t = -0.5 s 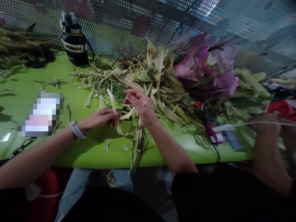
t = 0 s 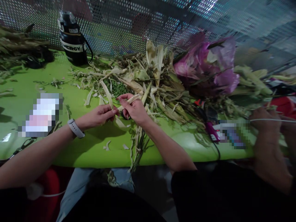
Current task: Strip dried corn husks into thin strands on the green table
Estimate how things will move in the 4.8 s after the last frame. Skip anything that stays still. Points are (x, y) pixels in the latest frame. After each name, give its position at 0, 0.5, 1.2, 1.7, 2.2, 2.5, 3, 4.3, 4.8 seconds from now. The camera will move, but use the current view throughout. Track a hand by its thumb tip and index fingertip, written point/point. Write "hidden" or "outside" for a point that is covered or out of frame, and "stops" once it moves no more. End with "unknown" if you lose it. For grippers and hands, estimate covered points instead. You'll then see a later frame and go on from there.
knotted pale corn husk strips: (116, 111) (110, 102) (110, 102) (114, 103) (114, 105) (118, 109) (119, 111) (116, 104) (115, 104)
left hand: (119, 113)/(117, 118) (112, 101)/(112, 105) (110, 99)/(112, 107) (112, 101)/(111, 102) (112, 105)/(109, 99) (114, 109)/(113, 102) (114, 108)/(113, 102) (115, 108)/(113, 115) (115, 110)/(113, 115)
right hand: (118, 99)/(118, 102) (112, 108)/(119, 115) (123, 94)/(121, 104) (125, 96)/(123, 98) (113, 110)/(114, 103) (113, 112)/(116, 114) (117, 111)/(119, 113) (117, 105)/(118, 101) (115, 107)/(115, 103)

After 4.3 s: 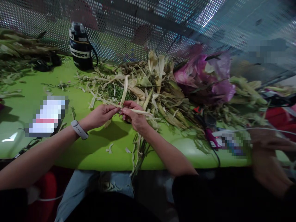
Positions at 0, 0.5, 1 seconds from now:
left hand: (121, 111)/(117, 118) (121, 113)/(118, 118) (121, 118)/(119, 124)

